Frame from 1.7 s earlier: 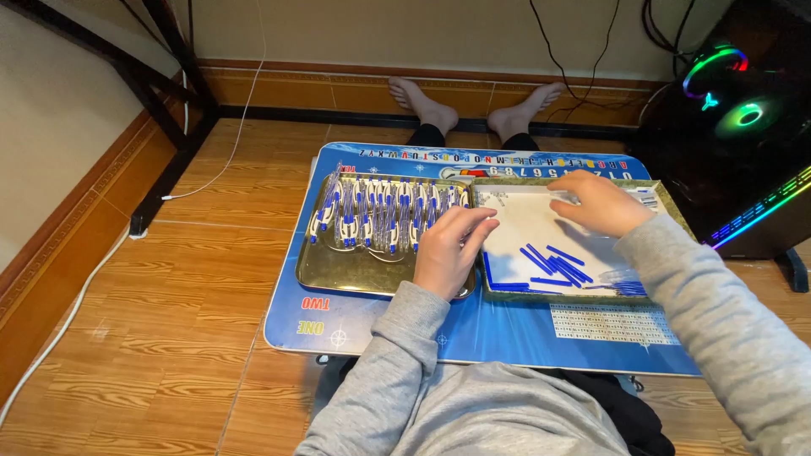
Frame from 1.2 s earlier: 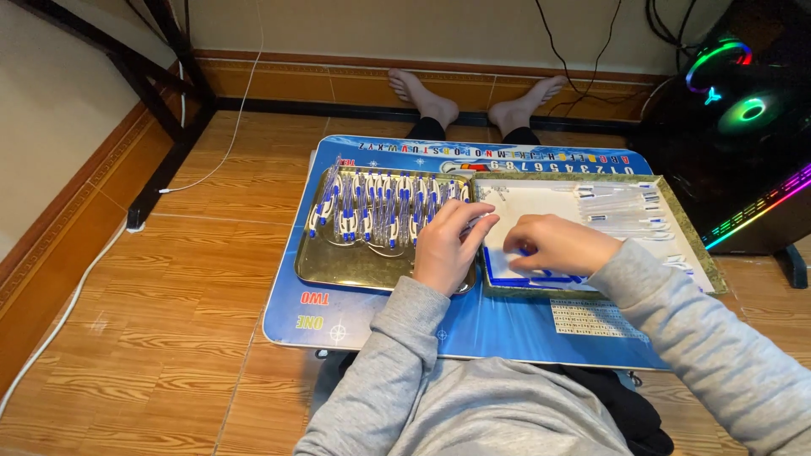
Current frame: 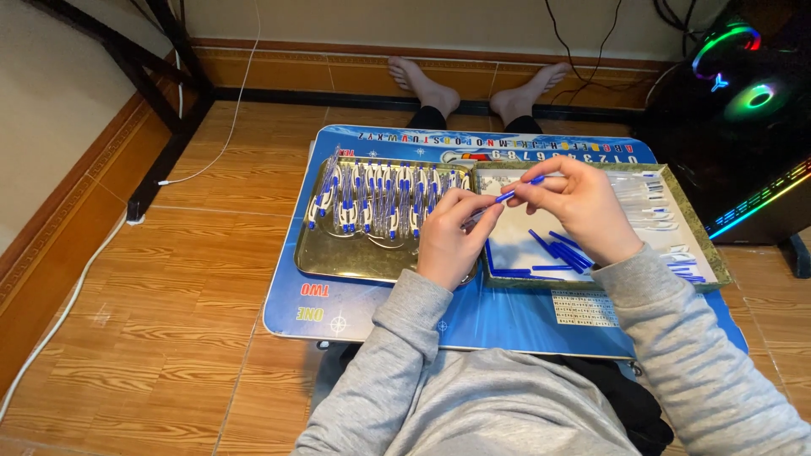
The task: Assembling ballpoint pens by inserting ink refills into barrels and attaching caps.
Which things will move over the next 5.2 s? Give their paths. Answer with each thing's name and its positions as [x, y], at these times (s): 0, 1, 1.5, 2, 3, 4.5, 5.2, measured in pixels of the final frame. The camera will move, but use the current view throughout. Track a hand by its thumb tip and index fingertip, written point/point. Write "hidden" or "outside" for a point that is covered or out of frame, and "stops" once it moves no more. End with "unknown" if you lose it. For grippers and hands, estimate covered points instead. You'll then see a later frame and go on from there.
clear pen barrel with white clip: [476, 215] [476, 214] [476, 216] [476, 213] [373, 148] [334, 168] hidden
blue plastic pen plunger: [520, 189] [530, 196] [520, 191] [505, 199] hidden hidden hidden
left hand: [498, 209]/[498, 203] [499, 205]/[503, 197] [500, 204]/[504, 198] [502, 207]/[506, 200] [375, 164]/[369, 146] [355, 185]/[351, 176] [399, 185]/[400, 178]
right hand: [523, 190]/[524, 176] [527, 193]/[510, 189] [536, 182]/[530, 173] [520, 199]/[511, 198] [554, 197]/[533, 201] [624, 258]/[622, 244] [634, 260]/[629, 252]

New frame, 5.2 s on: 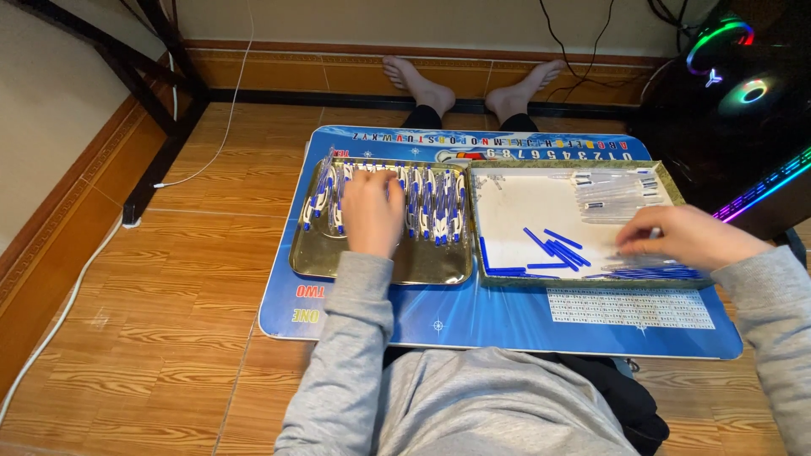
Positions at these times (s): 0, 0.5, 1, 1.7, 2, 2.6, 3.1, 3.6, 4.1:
clear pen barrel with white clip: [640, 236] [520, 187] [450, 181] [449, 188] [450, 188] [454, 165] [474, 186] [467, 185] [456, 186]
left hand: [391, 183]/[393, 176] [503, 208]/[504, 192] [444, 181]/[445, 173] [445, 181]/[447, 178] [445, 181]/[448, 180] [464, 165]/[464, 146] [493, 180]/[494, 171] [486, 179]/[490, 170] [475, 181]/[477, 171]
right hand: [628, 253]/[623, 245] [549, 177]/[540, 162] [495, 218]/[496, 199] [479, 215]/[481, 210] [482, 214]/[491, 214] [520, 166]/[518, 155] [507, 170]/[502, 161] [545, 201]/[534, 192] [637, 278]/[632, 269]

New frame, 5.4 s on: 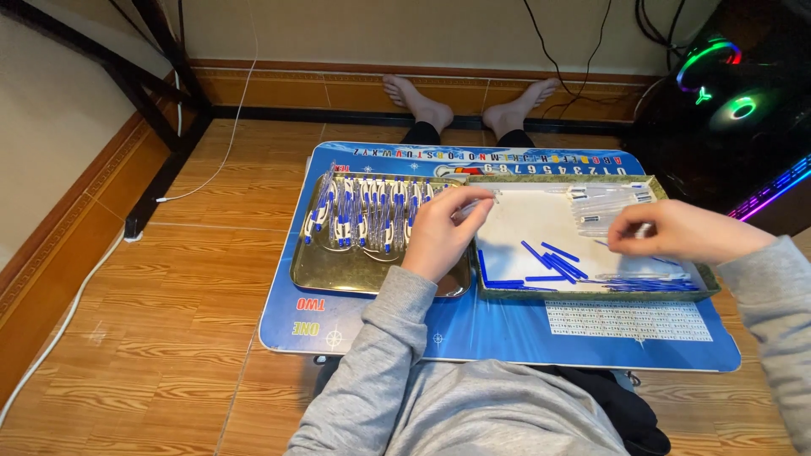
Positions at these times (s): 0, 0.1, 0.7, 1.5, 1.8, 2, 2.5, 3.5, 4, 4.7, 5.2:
clear pen barrel with white clip: [466, 209] [470, 210] [482, 221] [473, 213] [472, 212] [473, 212] [472, 221] [475, 213] [477, 211] [469, 198] [356, 173]
thin blue ink refill: [623, 237] [613, 235] [511, 214] hidden hidden hidden hidden hidden hidden hidden hidden
blue plastic pen plunger: [560, 252] [560, 252] [560, 252] [560, 252] [560, 252] [559, 248] [527, 211] [511, 196] [494, 203] hidden hidden
left hand: [488, 206]/[491, 196] [493, 209]/[495, 201] [501, 223]/[501, 220] [492, 215]/[493, 205] [491, 213]/[490, 199] [490, 213]/[491, 199] [494, 215]/[499, 206] [498, 213]/[498, 202] [495, 213]/[492, 203] [476, 207]/[472, 190] [356, 184]/[351, 175]
right hand: [616, 250]/[615, 249] [606, 244]/[607, 243] [531, 216]/[525, 214] [556, 208]/[550, 206] [564, 249]/[565, 244] [567, 251]/[569, 251] [536, 215]/[527, 206] [528, 193]/[526, 181] [518, 204]/[498, 203] [541, 214]/[527, 195] [542, 217]/[524, 215]

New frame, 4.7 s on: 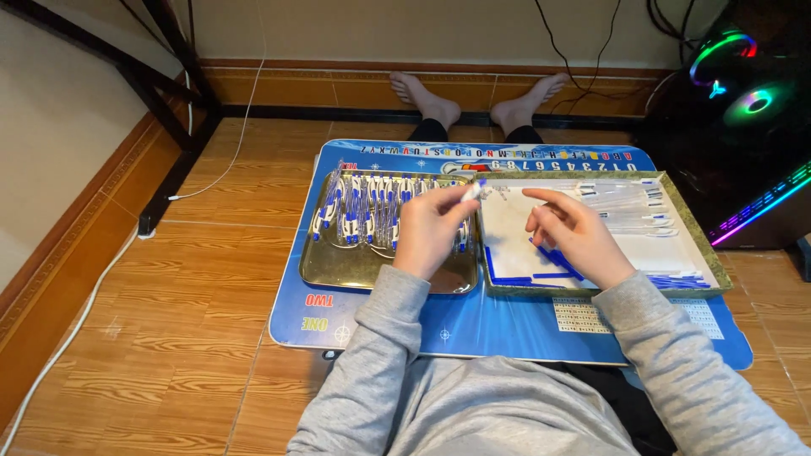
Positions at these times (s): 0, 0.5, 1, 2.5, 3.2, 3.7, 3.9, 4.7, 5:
clear pen barrel with white clip: [469, 194] [358, 171] [348, 170] hidden hidden hidden hidden hidden hidden
clear pen barrel with white clip: hidden hidden hidden [612, 221] [550, 192] [473, 183] [469, 185] [461, 189] [457, 191]
left hand: [476, 203]/[472, 186] [358, 182]/[353, 173] [354, 176]/[350, 160] outside [516, 209]/[513, 185] [471, 195]/[476, 177] [466, 198]/[471, 178] [457, 202]/[463, 176] [454, 205]/[463, 168]
right hand: [541, 210]/[528, 191] [542, 213]/[525, 211] [543, 215]/[526, 215] [611, 230]/[609, 212] [561, 207]/[557, 190] [503, 225]/[503, 202] [493, 222]/[496, 199] [491, 208]/[489, 208] [496, 211]/[494, 200]

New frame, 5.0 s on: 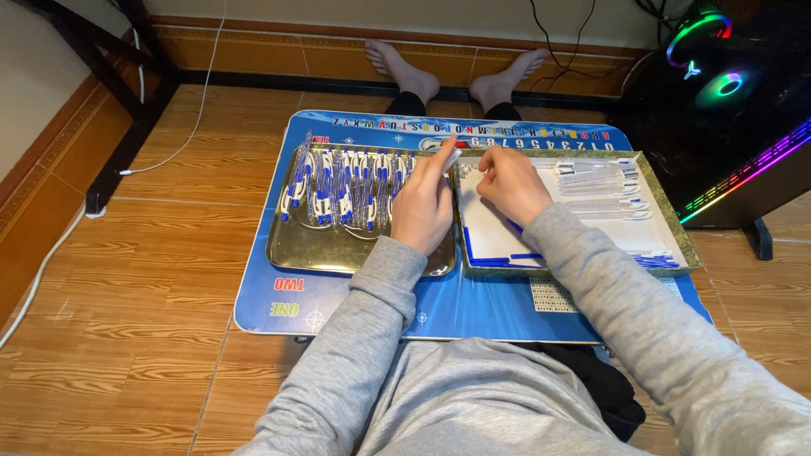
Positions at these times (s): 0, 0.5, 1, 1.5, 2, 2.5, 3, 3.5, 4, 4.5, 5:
clear pen barrel with white clip: [449, 162] [455, 178] [454, 179] [453, 180] [453, 183] [454, 183] [455, 186] [456, 188] [466, 199] [465, 192] [462, 187]
thin blue ink refill: hidden hidden hidden hidden hidden hidden hidden [624, 255] [525, 192] [527, 175] hidden
left hand: [444, 177]/[455, 137] [465, 177]/[465, 171] [468, 178]/[467, 167] [471, 179]/[472, 171] [471, 183]/[467, 171] [469, 183]/[467, 172] [471, 184]/[469, 174] [472, 186]/[470, 175] [483, 194]/[485, 189] [482, 189]/[483, 183] [475, 184]/[475, 175]
right hand: [486, 185]/[485, 173] [483, 165]/[477, 152] [478, 165]/[476, 155] [475, 166]/[470, 153] [608, 230]/[617, 220] [628, 261]/[628, 258] [641, 269]/[641, 267] [642, 264]/[642, 266] [542, 194]/[536, 186] [541, 173]/[533, 171] [499, 192]/[491, 178]

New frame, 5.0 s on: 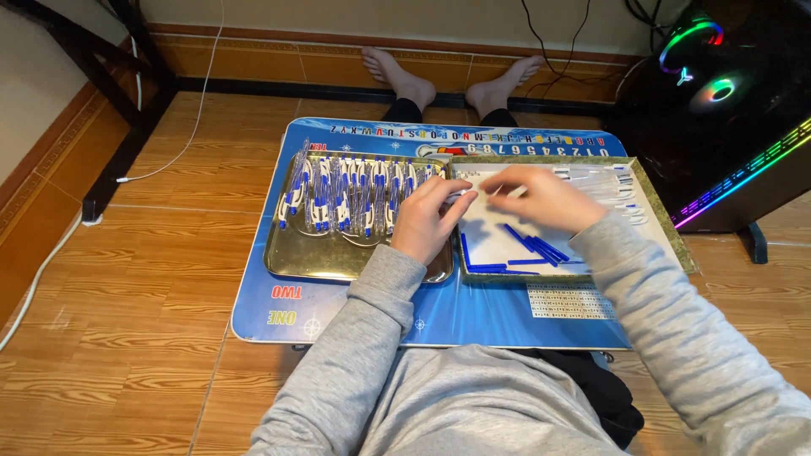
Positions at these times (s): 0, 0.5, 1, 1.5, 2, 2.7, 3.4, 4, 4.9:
clear pen barrel with white clip: [456, 196] [456, 196] [457, 199] [460, 196] [458, 193] [453, 196] [455, 194] [436, 150] [351, 152]
blue plastic pen plunger: hidden hidden hidden [493, 191] [491, 178] [480, 179] [471, 185] hidden hidden
left hand: [469, 193]/[470, 184] [471, 195]/[472, 185] [473, 197]/[473, 188] [473, 197]/[474, 186] [470, 193]/[472, 185] [468, 191]/[469, 184] [471, 192]/[468, 177] [443, 156]/[440, 136] [354, 176]/[356, 162]
right hand: [493, 201]/[485, 187] [473, 252]/[474, 240] [478, 241]/[479, 235] [482, 209]/[470, 180] [485, 186]/[486, 156] [495, 173]/[495, 162] [486, 183]/[478, 190] [524, 188]/[505, 191] [523, 191]/[506, 199]

